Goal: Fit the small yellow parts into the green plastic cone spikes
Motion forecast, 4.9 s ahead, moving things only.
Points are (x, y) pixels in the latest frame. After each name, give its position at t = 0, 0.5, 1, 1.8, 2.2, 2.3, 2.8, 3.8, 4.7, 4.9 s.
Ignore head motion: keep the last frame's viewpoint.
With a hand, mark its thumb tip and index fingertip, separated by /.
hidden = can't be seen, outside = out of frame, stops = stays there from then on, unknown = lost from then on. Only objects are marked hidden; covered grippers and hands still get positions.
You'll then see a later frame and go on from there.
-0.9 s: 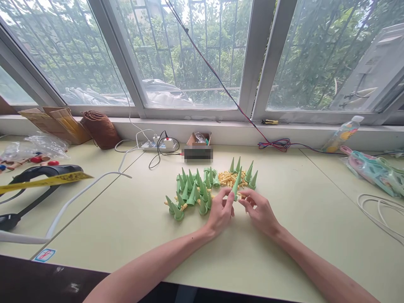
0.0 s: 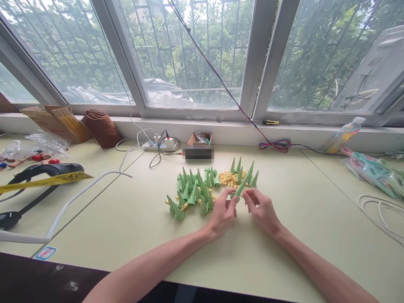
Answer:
right hand: (244, 195)/(244, 198) (242, 197)/(240, 195) (244, 197)/(243, 203) (239, 200)/(239, 197) (240, 200)/(240, 196) (241, 199)/(241, 196) (244, 196)/(245, 204) (243, 196)/(242, 193) (245, 198)/(244, 204) (244, 199)/(245, 208)

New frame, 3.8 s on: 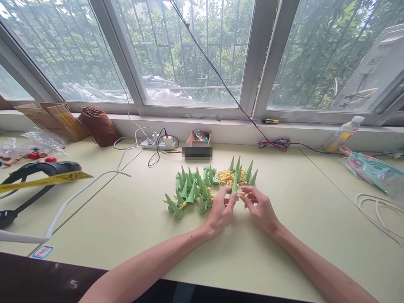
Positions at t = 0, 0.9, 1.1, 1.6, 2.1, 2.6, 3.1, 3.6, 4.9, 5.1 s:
green plastic cone spike: (234, 187) (236, 189) (241, 193) (235, 189) (235, 188) (235, 188) (235, 189) (237, 187) (238, 195) (238, 192)
left hand: (238, 193)/(238, 192) (238, 193)/(237, 200) (238, 194)/(238, 201) (229, 189)/(233, 193) (233, 191)/(235, 193) (234, 192)/(234, 193) (235, 193)/(234, 194) (239, 196)/(238, 194) (242, 200)/(243, 198) (241, 198)/(240, 193)
right hand: (242, 195)/(241, 191) (244, 196)/(243, 203) (243, 198)/(243, 207) (237, 202)/(235, 198) (241, 198)/(237, 197) (242, 198)/(238, 198) (242, 198)/(239, 199) (243, 196)/(245, 205) (246, 194)/(251, 206) (247, 193)/(250, 205)

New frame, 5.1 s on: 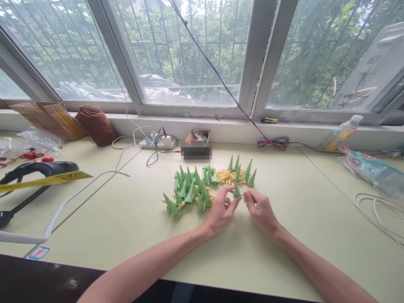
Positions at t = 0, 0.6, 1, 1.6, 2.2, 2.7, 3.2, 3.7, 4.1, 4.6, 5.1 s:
left hand: (240, 197)/(238, 192) (235, 192)/(239, 209) (237, 194)/(239, 211) (245, 204)/(241, 200) (241, 200)/(242, 196) (230, 190)/(239, 212) (232, 191)/(241, 211) (234, 193)/(237, 208) (241, 201)/(243, 198) (239, 198)/(239, 187) (235, 192)/(240, 212)

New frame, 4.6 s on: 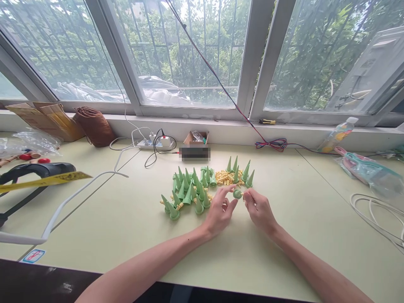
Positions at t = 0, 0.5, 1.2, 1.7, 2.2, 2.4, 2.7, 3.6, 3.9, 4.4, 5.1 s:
green plastic cone spike: (237, 194) (238, 198) (240, 205) (239, 196) (235, 202) (236, 203) (238, 197) (237, 197) (246, 207) (242, 209) (236, 202)
left hand: (237, 199)/(237, 188) (233, 193)/(238, 213) (242, 205)/(240, 205) (236, 200)/(236, 193) (231, 192)/(238, 217) (232, 194)/(239, 216) (242, 206)/(245, 200) (233, 193)/(240, 214) (238, 201)/(244, 214) (245, 210)/(245, 206) (242, 203)/(238, 191)
right hand: (246, 193)/(247, 203) (244, 196)/(244, 206) (246, 196)/(252, 208) (248, 195)/(250, 207) (243, 199)/(247, 211) (244, 198)/(246, 211) (246, 196)/(255, 209) (244, 195)/(249, 207) (246, 199)/(249, 211) (245, 200)/(253, 212) (241, 198)/(246, 210)

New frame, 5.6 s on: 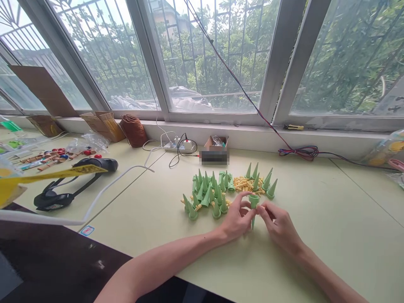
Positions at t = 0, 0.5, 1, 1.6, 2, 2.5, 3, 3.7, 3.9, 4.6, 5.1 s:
green plastic cone spike: (253, 207) (252, 204) (253, 206) (253, 206) (254, 207) (252, 206) (251, 205) (253, 211) (252, 209) (258, 221) (262, 230)
small yellow plastic part: hidden (259, 202) (259, 203) (259, 204) (260, 207) (258, 206) (258, 207) (260, 209) (259, 208) (266, 218) (272, 228)
left hand: (260, 209)/(255, 195) (260, 205)/(255, 193) (255, 201)/(254, 194) (254, 200)/(254, 195) (259, 206)/(256, 195) (261, 208)/(255, 196) (260, 209)/(253, 196) (257, 202)/(261, 201) (256, 200)/(259, 196) (264, 215)/(263, 208) (268, 229)/(272, 223)
right hand: (259, 207)/(261, 218) (258, 206)/(261, 214) (261, 204)/(260, 210) (263, 203)/(263, 214) (263, 203)/(266, 216) (261, 204)/(264, 216) (260, 204)/(264, 217) (266, 204)/(264, 218) (266, 204)/(263, 217) (264, 198)/(265, 204) (258, 194)/(255, 192)

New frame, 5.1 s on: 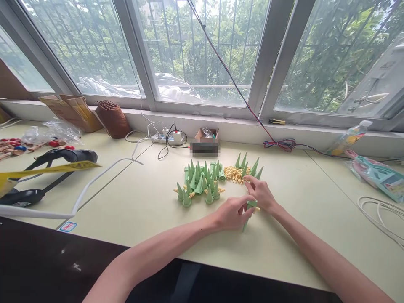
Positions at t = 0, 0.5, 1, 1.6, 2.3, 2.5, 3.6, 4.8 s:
green plastic cone spike: (249, 211) (248, 211) (242, 194) (239, 191) stops
small yellow plastic part: (257, 209) (256, 209) (249, 193) (246, 189) stops
small yellow plastic part: hidden (242, 181) (245, 181) (249, 182) (251, 182) (251, 182) (248, 187) (247, 189)
left hand: (253, 210)/(257, 205) (252, 210)/(256, 204) (244, 195)/(244, 189) (244, 191)/(240, 185) stops
right hand: (245, 182)/(242, 180) (243, 183)/(242, 184) (251, 184)/(254, 189) (250, 186)/(247, 188) (253, 185)/(251, 189) (253, 185)/(251, 189) (248, 189)/(245, 188) (247, 190)/(246, 190)

